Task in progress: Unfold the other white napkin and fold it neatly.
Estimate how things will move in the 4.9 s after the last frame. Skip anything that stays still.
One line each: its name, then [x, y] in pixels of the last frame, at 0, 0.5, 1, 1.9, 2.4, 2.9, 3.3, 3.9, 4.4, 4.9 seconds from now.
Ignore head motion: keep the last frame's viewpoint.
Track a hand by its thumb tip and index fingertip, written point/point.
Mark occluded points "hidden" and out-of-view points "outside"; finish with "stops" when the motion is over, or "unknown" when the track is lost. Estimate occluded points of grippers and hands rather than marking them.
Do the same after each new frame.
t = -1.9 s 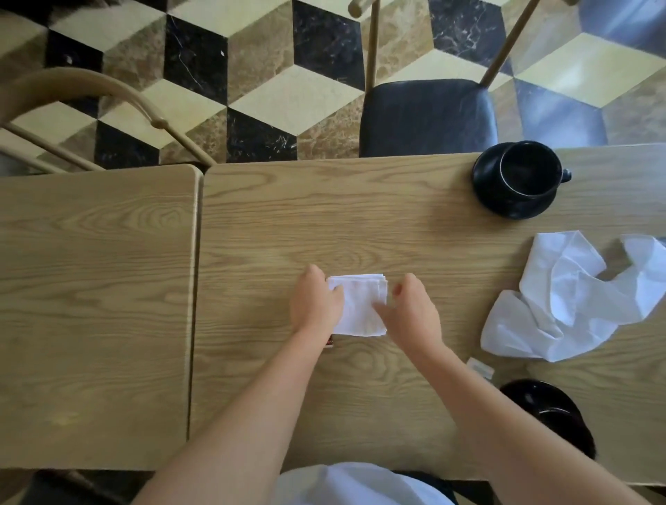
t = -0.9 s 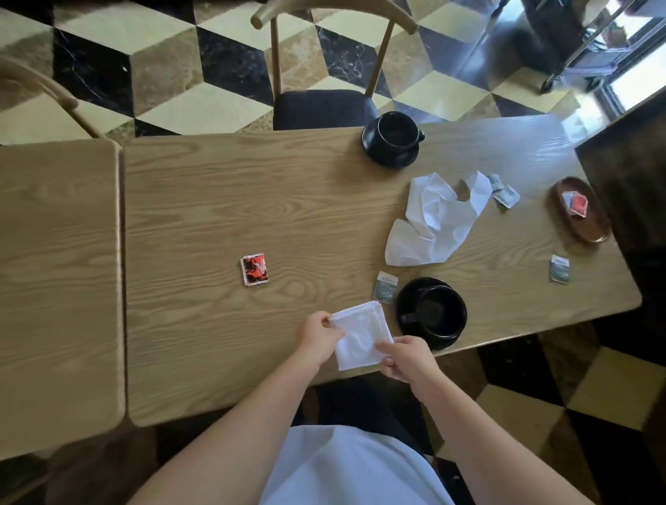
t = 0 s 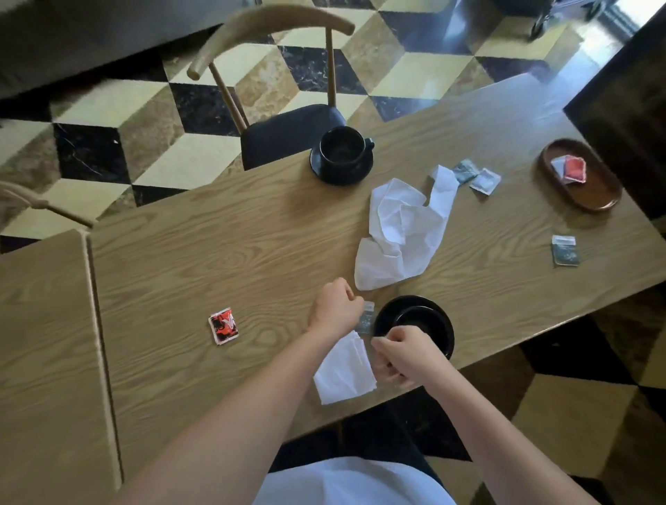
white cloth napkin: [404, 229] [405, 222] [402, 219] [199, 201] [167, 237] [117, 210] [139, 221] [141, 215] [121, 240] [188, 276]
left hand: [354, 299]/[351, 301] [389, 225]/[373, 231] [375, 236]/[357, 225] [154, 199]/[113, 225] outside/[86, 251] [60, 239]/[54, 196] [25, 211]/[70, 198] [6, 221]/[17, 190] [85, 272]/[75, 239] [121, 308]/[102, 268]
right hand: [378, 341]/[378, 353] [412, 225]/[413, 234] [388, 198]/[384, 227] [204, 159]/[219, 163] [146, 211]/[132, 201] [155, 205]/[163, 194] [129, 178]/[159, 199] [194, 206]/[193, 191] [163, 261]/[176, 308] [225, 291]/[234, 293]

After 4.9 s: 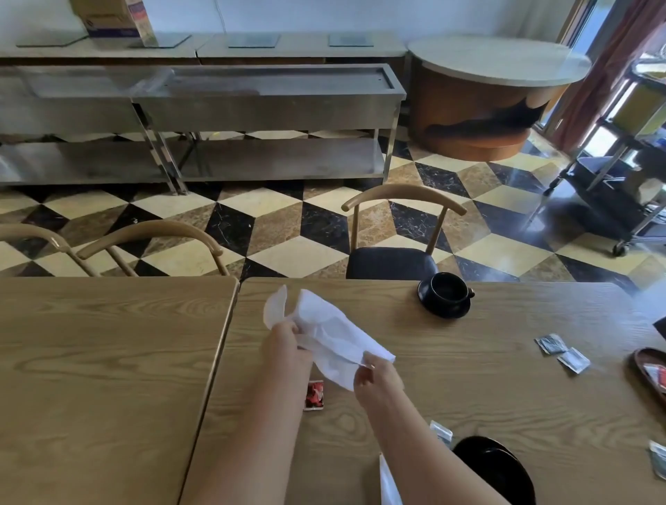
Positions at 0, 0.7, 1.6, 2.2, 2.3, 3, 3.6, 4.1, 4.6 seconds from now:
white cloth napkin: [331, 336] [341, 264] [332, 374] [327, 355] [328, 351] [334, 340] [336, 338] [333, 328] [335, 335]
left hand: [300, 338]/[300, 307] [240, 217]/[263, 220] [247, 436]/[247, 440] [244, 378]/[248, 379] [251, 367]/[254, 366] [269, 312]/[267, 318] [262, 303]/[263, 313] [293, 326]/[292, 332] [302, 361]/[303, 366]
right hand: [358, 357]/[365, 362] [425, 205]/[425, 207] [422, 415]/[424, 421] [431, 380]/[431, 372] [426, 363]/[425, 354] [392, 310]/[393, 317] [398, 302]/[400, 312] [371, 321]/[373, 320] [362, 372]/[354, 369]

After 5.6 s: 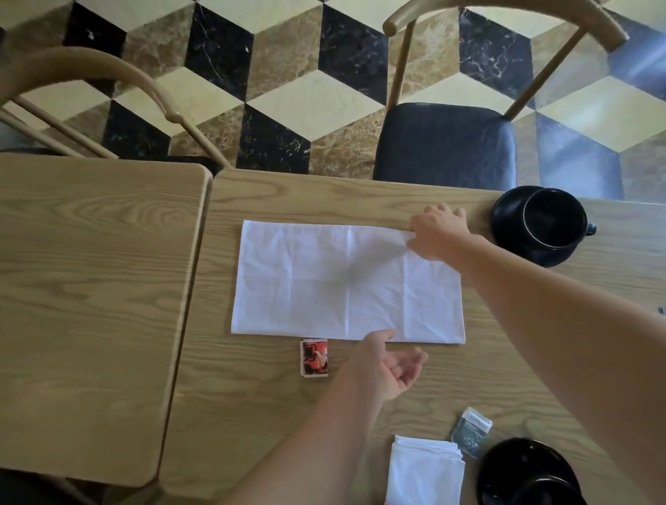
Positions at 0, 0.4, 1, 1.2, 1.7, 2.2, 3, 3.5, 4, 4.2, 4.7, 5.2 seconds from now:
white cloth napkin: [349, 282] [331, 313] [326, 391] [330, 334] [305, 346] [322, 375] [327, 312] [334, 286] stops
left hand: [398, 336]/[416, 355] [381, 332]/[394, 350] [250, 432]/[286, 387] [245, 284]/[261, 282] [220, 357]/[214, 318] [260, 454]/[259, 438] [264, 290]/[261, 293] [283, 239]/[281, 244] [282, 235]/[275, 238] [314, 278]/[312, 284] [310, 325]/[311, 327] [264, 322]/[265, 327]
right hand: [417, 239]/[418, 233] [378, 319]/[387, 320] [381, 317]/[383, 324] [420, 265]/[419, 260] [405, 359]/[405, 352] [380, 461]/[389, 443] [390, 303]/[386, 304] [389, 249]/[396, 259] [387, 237]/[394, 236] [357, 273]/[356, 269] [345, 335]/[328, 333] [394, 326]/[395, 323]

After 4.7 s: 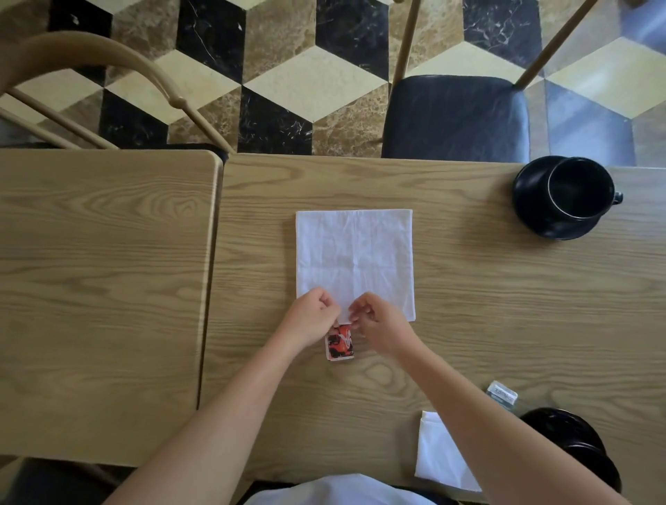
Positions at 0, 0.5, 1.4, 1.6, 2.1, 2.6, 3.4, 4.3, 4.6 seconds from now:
white cloth napkin: [355, 264] [354, 268] [355, 342] [358, 374] [359, 356] [362, 334] [363, 328] [360, 334] [352, 347]
left hand: [333, 308]/[333, 311] [287, 308]/[288, 313] [285, 374]/[295, 363] [287, 407]/[293, 385] [288, 368]/[302, 360] [311, 311]/[305, 312] [335, 355]/[337, 357] [322, 368]/[328, 375] [341, 388]/[344, 386]
right hand: [368, 317]/[352, 316] [417, 306]/[418, 303] [425, 381]/[421, 392] [425, 423]/[423, 435] [423, 367]/[417, 367] [420, 319]/[422, 330] [349, 360]/[338, 357] [385, 316]/[390, 300] [366, 334]/[374, 331]

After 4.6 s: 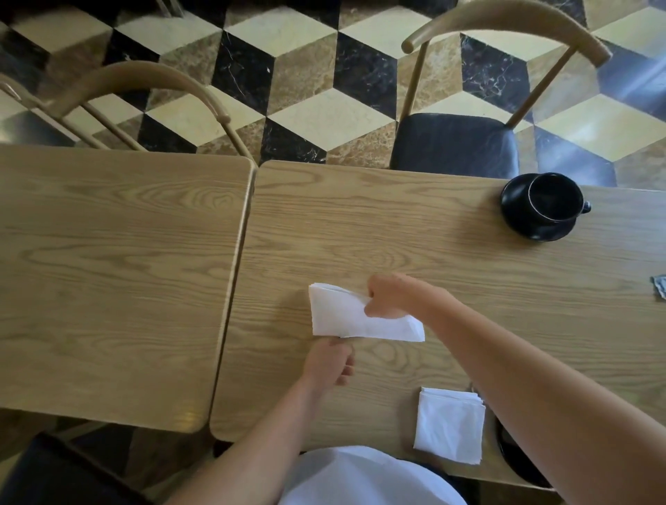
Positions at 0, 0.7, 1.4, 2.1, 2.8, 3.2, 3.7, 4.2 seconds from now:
white cloth napkin: [362, 315] [381, 344] [385, 322] [381, 318] [383, 318] [409, 313] [598, 347] outside
left hand: [350, 356]/[353, 354] [359, 357]/[357, 339] [355, 304]/[362, 310] [373, 335]/[375, 308] [374, 326]/[365, 320] [396, 331]/[397, 326] [569, 358]/[579, 368] outside
right hand: [375, 305]/[382, 303] [393, 366]/[395, 370] [412, 294]/[399, 312] [387, 333]/[388, 313] [401, 337]/[412, 351] [419, 341]/[419, 345] [617, 382]/[618, 375] outside

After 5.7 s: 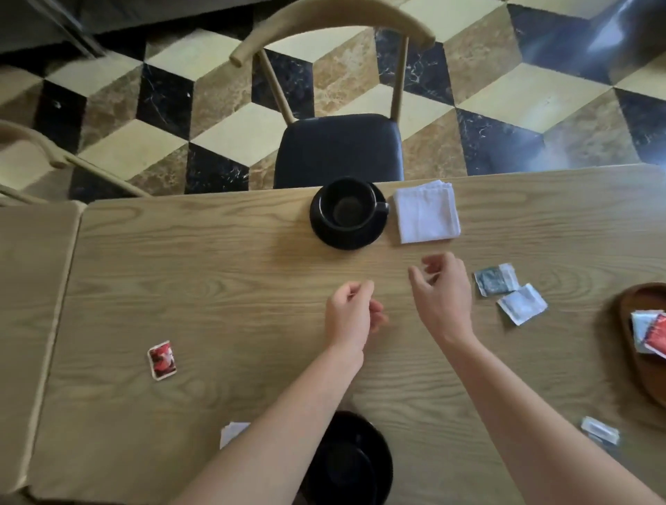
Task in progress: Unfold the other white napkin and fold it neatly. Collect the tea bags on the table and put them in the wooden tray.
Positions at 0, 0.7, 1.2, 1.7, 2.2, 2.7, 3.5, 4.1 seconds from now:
red and black tea bag: [161, 360] [166, 357] [177, 357] [255, 346] [375, 347] [490, 349] hidden hidden
gray-green tea bag: hidden [300, 405] [307, 403] [274, 359] [394, 433] hidden hidden [511, 346]
gray-green tea bag: [601, 434] [601, 434] [601, 434] [601, 434] [601, 434] [593, 434] [579, 434] [545, 341]
white tea bag: [522, 304] [522, 304] [522, 304] [522, 304] [522, 304] [522, 304] [518, 308] [545, 331]
left hand: [368, 285]/[371, 293] [161, 360]/[144, 371] [177, 351]/[169, 354] [244, 333]/[247, 343] [431, 442]/[419, 426] [509, 381]/[516, 378] [515, 308]/[503, 300] [570, 317]/[575, 338]
right hand: [413, 268]/[423, 264] [291, 403]/[300, 394] [299, 405]/[314, 390] [262, 371]/[265, 373] [405, 442]/[422, 435] [587, 442]/[581, 436] [596, 446]/[610, 453] [556, 342]/[567, 352]

